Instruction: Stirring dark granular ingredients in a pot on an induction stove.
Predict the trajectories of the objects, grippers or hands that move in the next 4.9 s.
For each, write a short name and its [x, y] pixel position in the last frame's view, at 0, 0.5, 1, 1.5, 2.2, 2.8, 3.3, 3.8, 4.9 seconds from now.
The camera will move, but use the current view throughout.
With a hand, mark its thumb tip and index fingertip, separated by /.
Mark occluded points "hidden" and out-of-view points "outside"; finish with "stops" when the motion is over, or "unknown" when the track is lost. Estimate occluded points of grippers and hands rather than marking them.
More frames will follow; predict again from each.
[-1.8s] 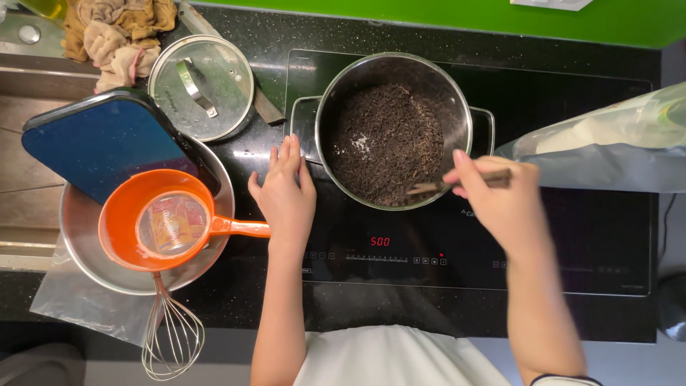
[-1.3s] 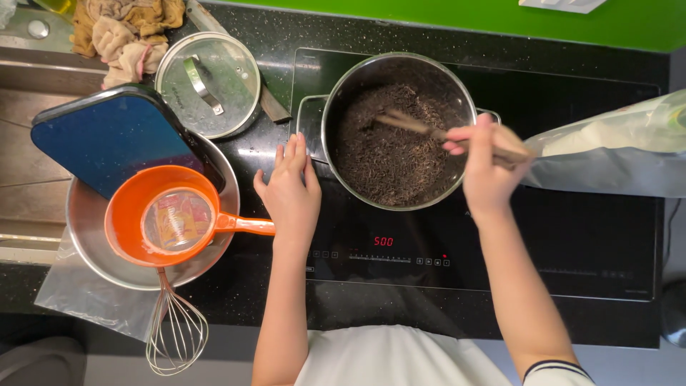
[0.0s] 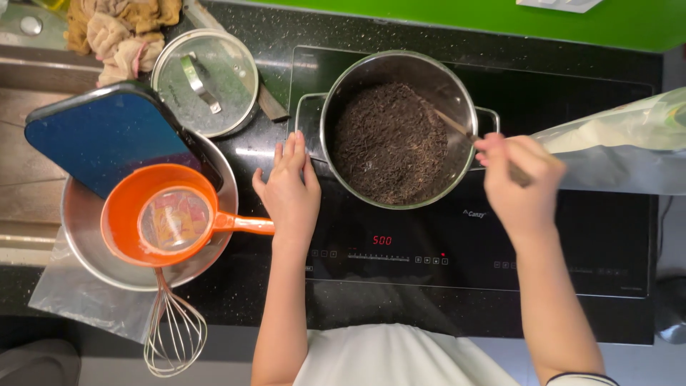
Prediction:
pair of wooden chopsticks: [477, 142] [421, 180] [421, 128] [470, 147] [470, 202] [467, 161] [415, 163] [459, 173] [436, 135]
right hand: [493, 133]/[482, 139] [434, 153]/[416, 171] [414, 120]/[411, 128] [492, 121]/[472, 133] [486, 179]/[472, 190] [482, 146]/[467, 153] [423, 149]/[410, 158] [458, 154]/[452, 171] [441, 118]/[431, 130]

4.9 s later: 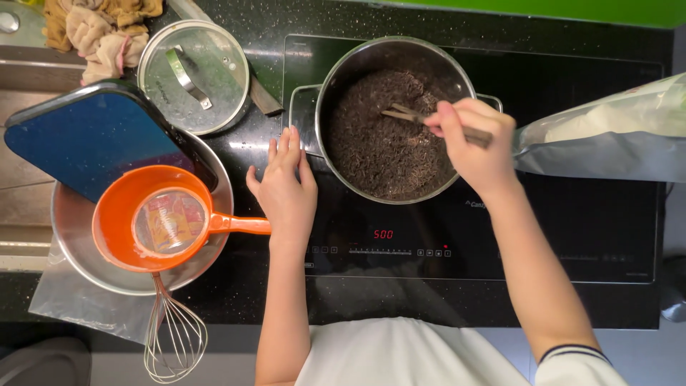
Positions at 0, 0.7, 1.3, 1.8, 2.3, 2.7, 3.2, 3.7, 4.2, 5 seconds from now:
pair of wooden chopsticks: [435, 123] [397, 160] [457, 113] [398, 143] [446, 128] [481, 124] [448, 171] [404, 159] [463, 154] [426, 149]
right hand: [440, 105]/[430, 118] [394, 145]/[387, 165] [442, 83]/[447, 115] [406, 123]/[391, 139] [438, 112]/[432, 129] [499, 108]/[483, 113] [472, 149]/[449, 162] [413, 146]/[399, 158] [473, 130]/[458, 145] [435, 129]/[421, 144]

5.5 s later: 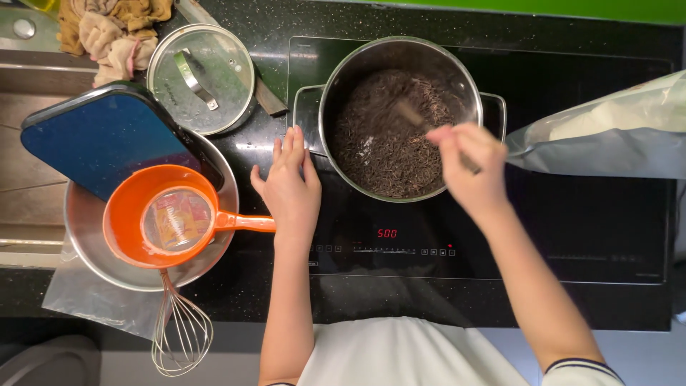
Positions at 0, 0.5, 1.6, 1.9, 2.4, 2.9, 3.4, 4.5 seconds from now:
pair of wooden chopsticks: [437, 136] [471, 185] [446, 149] [421, 180] [423, 116] [479, 168] [439, 143] [417, 142]
right hand: [444, 133]/[433, 137] [483, 150]/[467, 171] [465, 141]/[449, 148] [430, 168]/[415, 173] [437, 100]/[419, 109] [488, 145]/[469, 162] [448, 109]/[428, 138] [425, 130]/[412, 143]

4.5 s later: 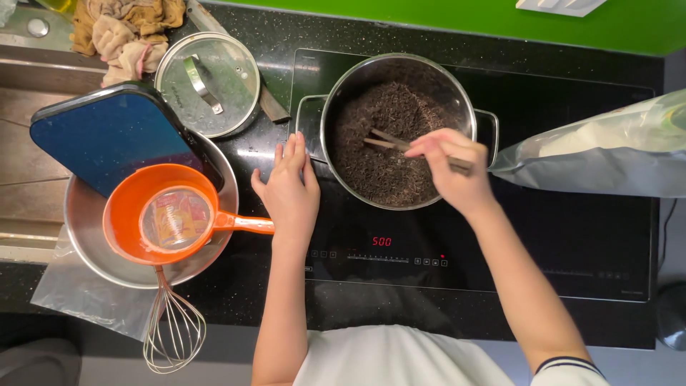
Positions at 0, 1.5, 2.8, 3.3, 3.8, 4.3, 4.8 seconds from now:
pair of wooden chopsticks: [418, 151] [438, 110] [465, 137] [470, 200] [432, 151] [422, 138] [429, 185]
right hand: [426, 140]/[413, 152] [430, 91]/[427, 111] [481, 124]/[463, 131] [494, 163]/[468, 184] [444, 128]/[427, 142] [429, 135]/[415, 137] [442, 181]/[429, 192]

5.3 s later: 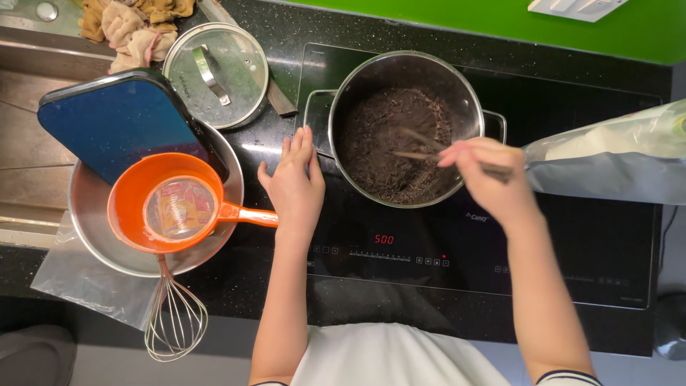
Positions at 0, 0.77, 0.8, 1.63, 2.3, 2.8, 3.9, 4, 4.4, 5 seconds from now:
pair of wooden chopsticks: [452, 158] [424, 174] [426, 174] [457, 133] [454, 158] [481, 124] [458, 183] [485, 164] [415, 127] [477, 170]
right hand: [457, 153]/[446, 162] [439, 158]/[422, 170] [437, 159]/[420, 171] [473, 121]/[455, 132] [464, 131]/[446, 150] [483, 120]/[479, 122] [459, 174]/[455, 177] [489, 145]/[479, 153] [416, 115]/[407, 125] [471, 157]/[472, 166]

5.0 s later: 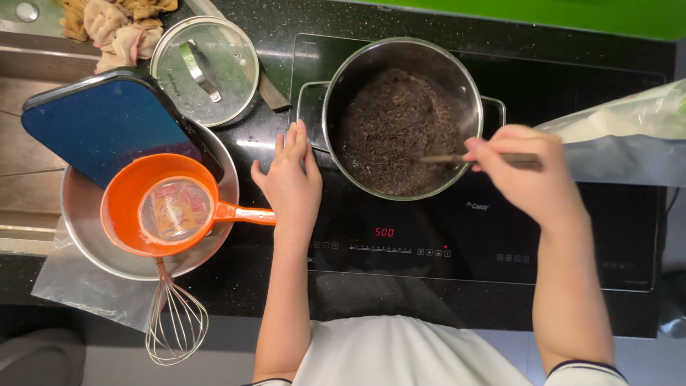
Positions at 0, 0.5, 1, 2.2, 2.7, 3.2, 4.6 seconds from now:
pair of wooden chopsticks: [478, 159] [447, 168] [426, 181] [499, 163] [440, 182] [425, 111] [416, 139]
right hand: [472, 145]/[473, 155] [446, 155]/[439, 163] [426, 183]/[422, 176] [504, 148]/[499, 159] [438, 178]/[439, 178] [423, 103]/[419, 105] [410, 136]/[406, 136]

